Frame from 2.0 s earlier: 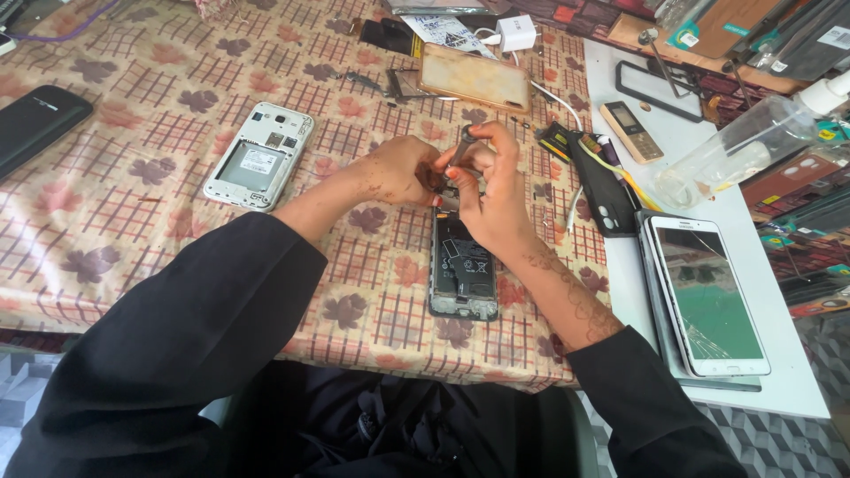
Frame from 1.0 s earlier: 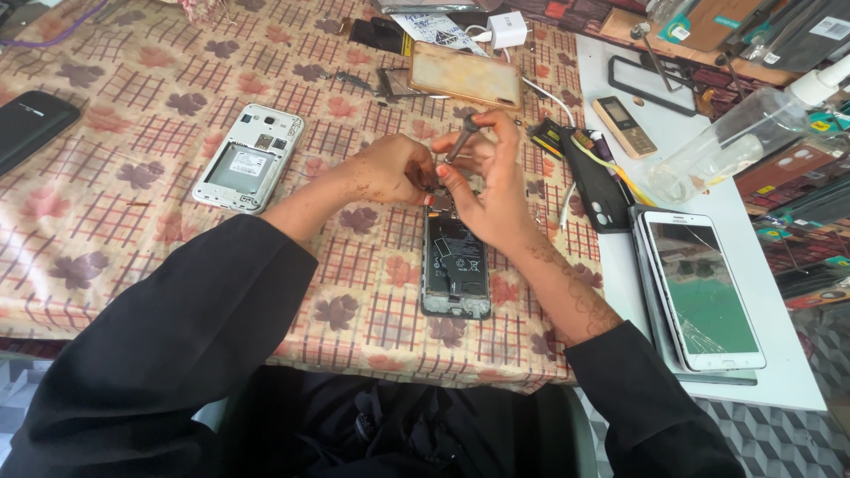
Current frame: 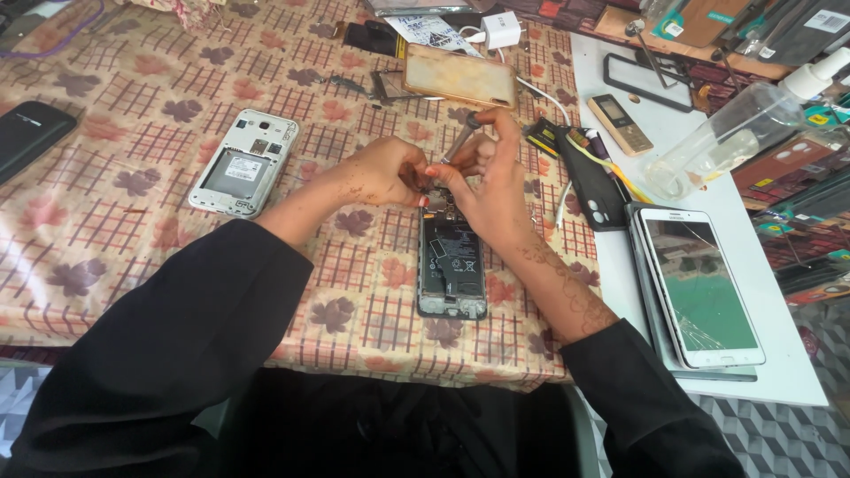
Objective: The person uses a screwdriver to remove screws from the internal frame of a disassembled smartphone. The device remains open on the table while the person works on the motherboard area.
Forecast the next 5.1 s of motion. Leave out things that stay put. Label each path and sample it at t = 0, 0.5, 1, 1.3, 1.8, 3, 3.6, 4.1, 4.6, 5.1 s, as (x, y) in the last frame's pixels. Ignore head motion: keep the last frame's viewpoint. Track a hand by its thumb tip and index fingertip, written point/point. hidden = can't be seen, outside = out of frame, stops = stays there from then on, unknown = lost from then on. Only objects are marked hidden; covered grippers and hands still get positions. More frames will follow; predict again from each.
silver precision screwdriver: (458, 143) (466, 132) (474, 127) (444, 153) (426, 165) stops
left hand: (424, 205)/(423, 179) (426, 189)/(424, 188) (426, 189)/(424, 181) (414, 194)/(419, 179) (408, 191)/(419, 173) (411, 191)/(420, 173) stops
right hand: (436, 164)/(481, 113) (447, 152)/(498, 96) (453, 149)/(515, 89) (427, 176)/(478, 120) (412, 189)/(451, 138) (412, 187)/(453, 136) (412, 188)/(451, 137) (411, 187)/(449, 137) stops

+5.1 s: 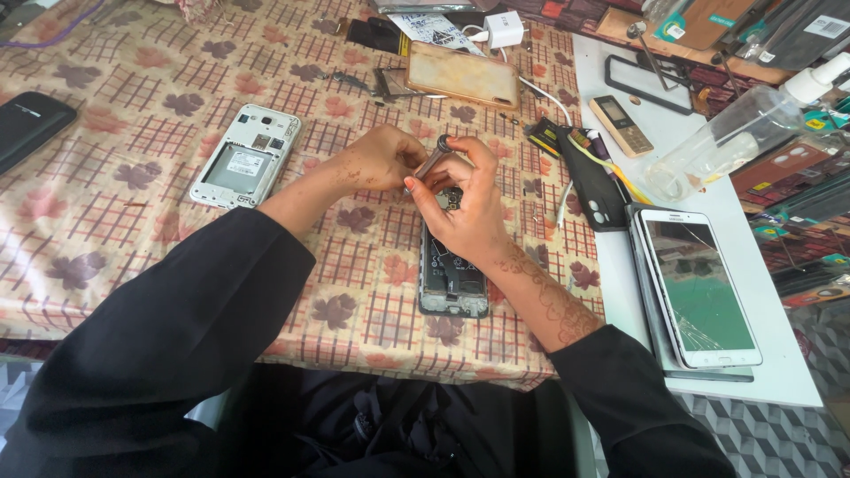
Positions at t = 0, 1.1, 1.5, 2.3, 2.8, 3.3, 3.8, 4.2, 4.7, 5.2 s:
silver precision screwdriver: (429, 162) (505, 129) (526, 148) (521, 154) (526, 155) (526, 155) (526, 159) (524, 158) (524, 159) (528, 147)
left hand: (417, 185)/(423, 172) (427, 190)/(426, 185) (429, 189)/(431, 182) (442, 224)/(449, 189) (447, 226)/(464, 190) (447, 221)/(463, 206) (450, 219)/(462, 205) (452, 220)/(461, 206) (454, 220)/(470, 201) (458, 227)/(471, 204)
right hand: (413, 183)/(452, 139) (494, 142)/(540, 87) (521, 152)/(562, 120) (507, 171)/(556, 126) (511, 171)/(561, 118) (510, 172)/(563, 118) (510, 173)/(560, 123) (510, 173)/(559, 127) (507, 172)/(559, 123) (508, 169)/(567, 111)

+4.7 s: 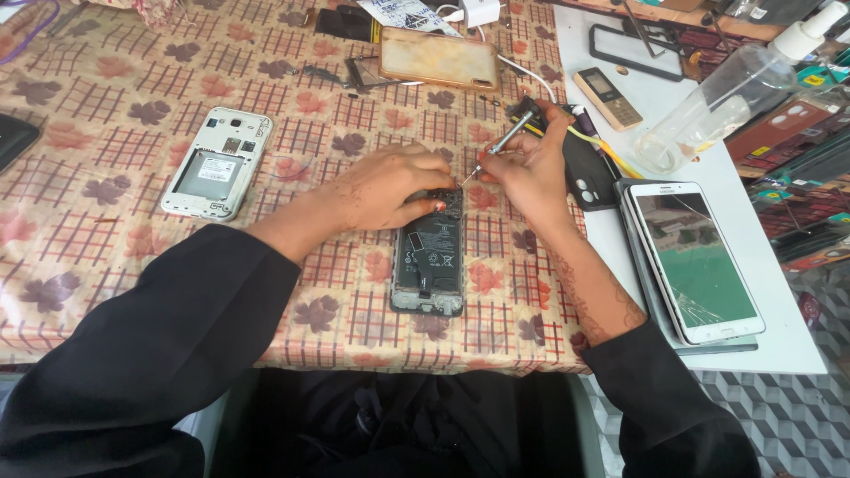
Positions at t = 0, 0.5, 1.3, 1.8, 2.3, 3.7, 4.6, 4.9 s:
silver precision screwdriver: (502, 142) (504, 130) (488, 122) (497, 119) (499, 122) (481, 133) stops
left hand: (434, 210)/(449, 190) (439, 217)/(450, 192) (417, 283)/(447, 188) (413, 132)/(424, 128) (438, 229)/(443, 195) (436, 224)/(441, 197) (370, 153)/(379, 147) (349, 176)/(346, 156)
right hand: (486, 157)/(535, 102) (486, 154)/(542, 89) (479, 163)/(507, 77) (484, 156)/(525, 73) (475, 156)/(537, 75) (464, 151)/(505, 101) stops

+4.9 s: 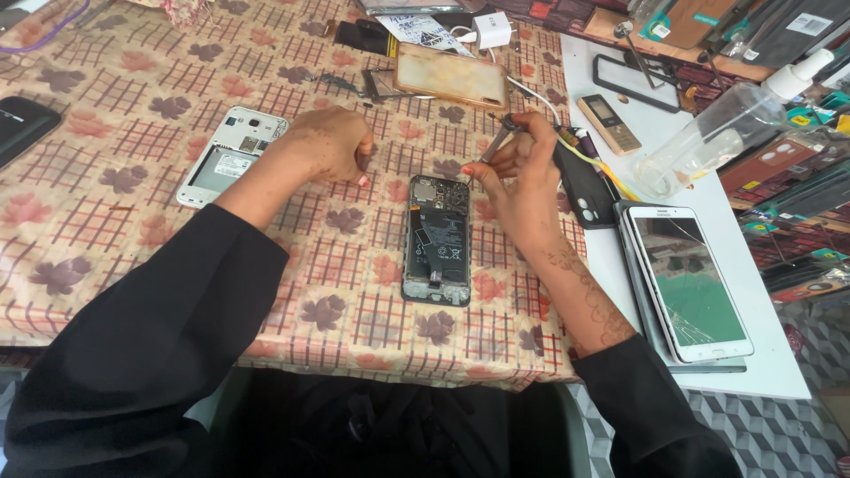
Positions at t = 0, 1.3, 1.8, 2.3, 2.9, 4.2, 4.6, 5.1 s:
silver precision screwdriver: (491, 149) (492, 143) (491, 144) (487, 145) (473, 147) (492, 146) (507, 143) (468, 164)
left hand: (359, 183)/(358, 164) (434, 204)/(437, 197) (436, 207)/(437, 202) (437, 209)/(438, 203) (438, 213)/(437, 204) (376, 190)/(373, 180) (376, 192)/(374, 181) (372, 184)/(378, 181)
right hand: (476, 164)/(519, 118) (484, 162)/(520, 104) (486, 160)/(517, 105) (480, 160)/(508, 107) (466, 167)/(491, 115) (488, 159)/(522, 111) (484, 156)/(540, 112) (452, 176)/(502, 152)

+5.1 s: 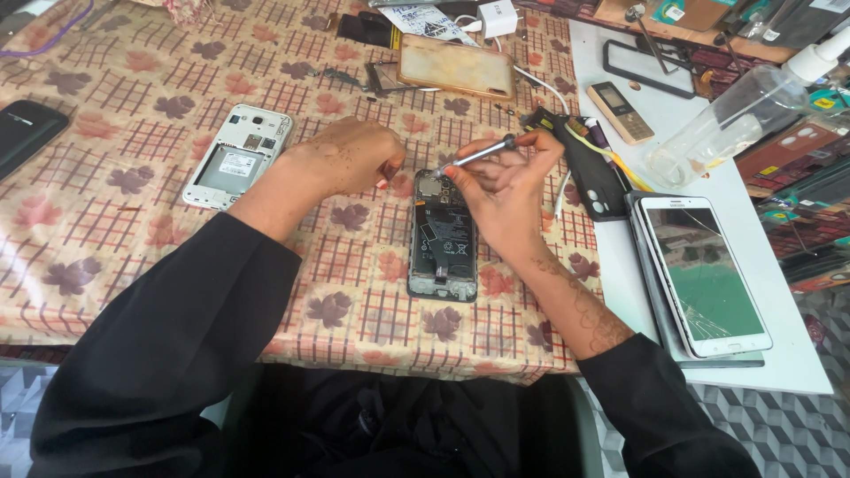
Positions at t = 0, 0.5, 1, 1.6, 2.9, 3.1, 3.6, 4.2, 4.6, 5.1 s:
silver precision screwdriver: (474, 155) (452, 173) (446, 170) (511, 130) (512, 150) (512, 149) (512, 149) (513, 148) (507, 149) (495, 157)
left hand: (377, 178)/(383, 175) (379, 184)/(382, 175) (379, 186)/(381, 174) (421, 181)/(419, 171) (446, 223)/(463, 205) stops
right hand: (458, 168)/(510, 142) (442, 182)/(490, 162) (439, 179)/(485, 160) (508, 137)/(561, 97) (508, 160)/(549, 110) (508, 160)/(549, 110) (508, 161)/(548, 110) (508, 159)/(547, 107) (495, 166)/(535, 109) (479, 176)/(516, 127)

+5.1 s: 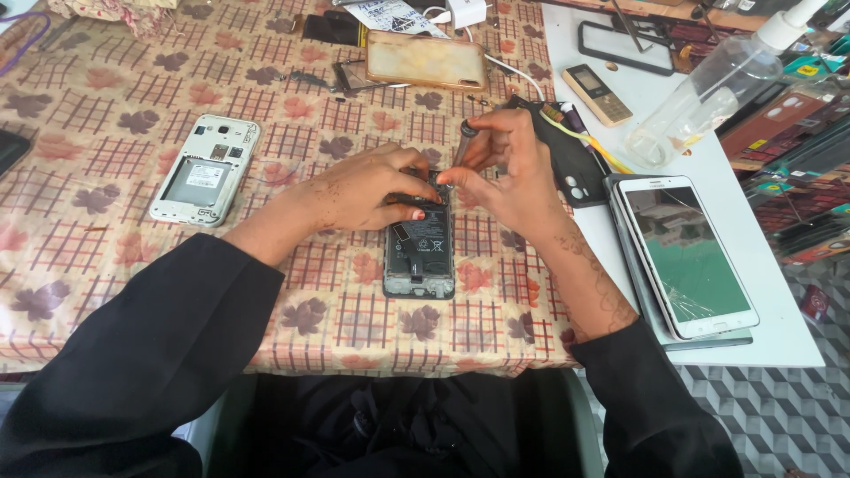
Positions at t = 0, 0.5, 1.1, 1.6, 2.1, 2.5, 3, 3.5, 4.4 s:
right hand: (446, 173)/(476, 121) (440, 189)/(473, 126) (441, 169)/(476, 116) (442, 177)/(473, 113) (449, 157)/(469, 107) (449, 159)/(474, 104) (446, 165)/(478, 113) (453, 161)/(477, 114) (449, 166)/(474, 122)

